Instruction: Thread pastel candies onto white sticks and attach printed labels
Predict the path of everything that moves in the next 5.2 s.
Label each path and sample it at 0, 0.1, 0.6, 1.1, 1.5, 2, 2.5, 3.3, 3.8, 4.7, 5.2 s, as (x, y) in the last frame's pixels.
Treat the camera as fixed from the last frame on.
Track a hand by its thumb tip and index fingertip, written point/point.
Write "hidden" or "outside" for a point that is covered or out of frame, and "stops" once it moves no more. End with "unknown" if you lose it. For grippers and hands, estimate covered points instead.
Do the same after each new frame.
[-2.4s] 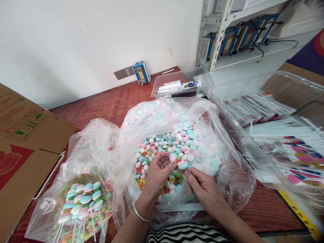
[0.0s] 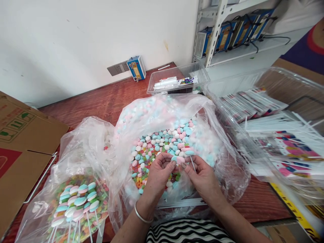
white stick with stacked pastel candies: (190, 155) (189, 155) (187, 156) (178, 173) (179, 172) (178, 171) (178, 170) (176, 165) (175, 163) (182, 163) (176, 165)
pink and blue candy: (178, 160) (178, 159) (181, 161) (161, 152) (162, 152) (163, 152) (165, 153) (168, 154) (169, 155) hidden hidden
left hand: (178, 161)/(173, 159) (178, 161)/(173, 160) (185, 167)/(179, 160) (166, 155)/(160, 149) (166, 154)/(162, 149) (166, 154)/(164, 151) (168, 156)/(166, 152) (170, 157)/(168, 153) (163, 160)/(164, 154) (148, 153)/(150, 149) (135, 172)/(136, 169)
right hand: (182, 163)/(184, 163) (181, 165)/(184, 166) (185, 162)/(183, 170) (185, 180)/(187, 192) (184, 179)/(186, 191) (181, 177)/(184, 188) (180, 175)/(177, 181) (176, 169)/(176, 178) (176, 166)/(178, 177) (184, 173)/(183, 178) (180, 174)/(179, 179)

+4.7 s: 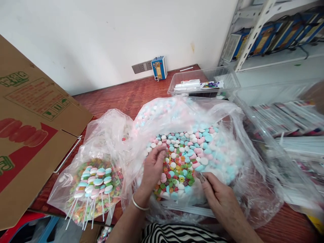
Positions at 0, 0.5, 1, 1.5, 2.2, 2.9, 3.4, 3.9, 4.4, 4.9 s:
white stick with stacked pastel candies: (198, 169) (191, 169) (188, 171) (187, 171) (178, 180) (179, 181) (183, 180) (190, 169) stops
pink and blue candy: hidden hidden hidden (180, 160) (169, 169) (171, 169) (179, 171) (184, 160) stops
small orange-red gummy ring: hidden hidden hidden (151, 161) (162, 160) (165, 164) (176, 165) (182, 156) stops
left hand: (165, 151)/(167, 148) (148, 167)/(149, 164) (151, 164)/(151, 161) (152, 162)/(153, 156) (160, 160)/(161, 157) (165, 163)/(164, 163) (173, 160)/(181, 162) (170, 147)/(173, 142) (155, 142)/(157, 141) (161, 142)/(163, 143)
right hand: (200, 179)/(197, 183) (195, 179)/(193, 183) (193, 180)/(191, 183) (191, 182)/(189, 186) (185, 188)/(184, 197) (184, 189)/(185, 201) (188, 188)/(181, 189) (191, 174)/(185, 181) (192, 176)/(192, 185) (192, 176)/(191, 186)

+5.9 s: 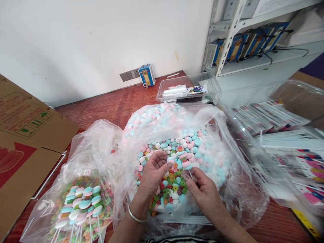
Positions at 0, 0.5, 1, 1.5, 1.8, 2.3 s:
white stick with stacked pastel candies: (187, 165) (192, 161) (180, 180) stops
pink and blue candy: (183, 155) (189, 154) (172, 170) stops
small orange-red gummy ring: (181, 150) (187, 149) (169, 166) (169, 165) stops
pale pink, white and blue candy: (171, 161) (182, 168) (160, 156) (162, 158) (164, 158) (169, 159)
left hand: (172, 162)/(167, 155) (185, 172)/(182, 164) (162, 157)/(160, 151) (167, 160)/(162, 154) (166, 161)/(164, 154) (168, 164)/(168, 158)
right hand: (184, 176)/(184, 180) (189, 171)/(187, 172) (184, 191)/(178, 193) (185, 189)/(181, 195) (185, 188)/(187, 199) (182, 186)/(184, 197)

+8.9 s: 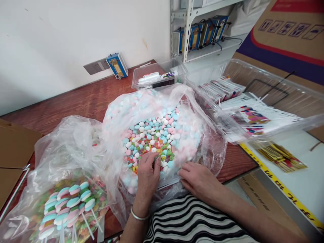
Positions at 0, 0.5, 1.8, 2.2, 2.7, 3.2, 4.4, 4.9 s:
thin white stick: (186, 173) (182, 170) (205, 145) (203, 160) (198, 161) (196, 159) (184, 151) (183, 151)
left hand: (158, 158)/(160, 154) (150, 162)/(151, 158) (178, 169)/(186, 161) (138, 138)/(141, 138) (147, 133)/(149, 134) (151, 137)/(152, 139) unknown
right hand: (180, 176)/(181, 179) (191, 175)/(182, 172) (201, 139)/(194, 139) (196, 150)/(190, 154) (192, 153)/(186, 157) (192, 153)/(185, 158) (181, 156)/(188, 161) (183, 156)/(187, 161)

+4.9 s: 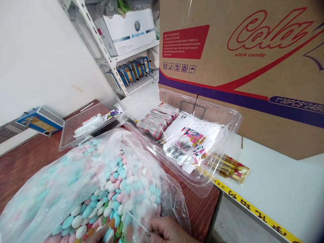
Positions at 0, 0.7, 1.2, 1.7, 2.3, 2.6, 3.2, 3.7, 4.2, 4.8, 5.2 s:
thin white stick: (143, 227) (140, 233) outside outside outside outside outside outside outside outside outside
white and blue candy: hidden (121, 239) outside outside outside outside outside outside outside outside outside
right hand: outside outside/(129, 242) outside outside outside outside outside outside outside outside outside

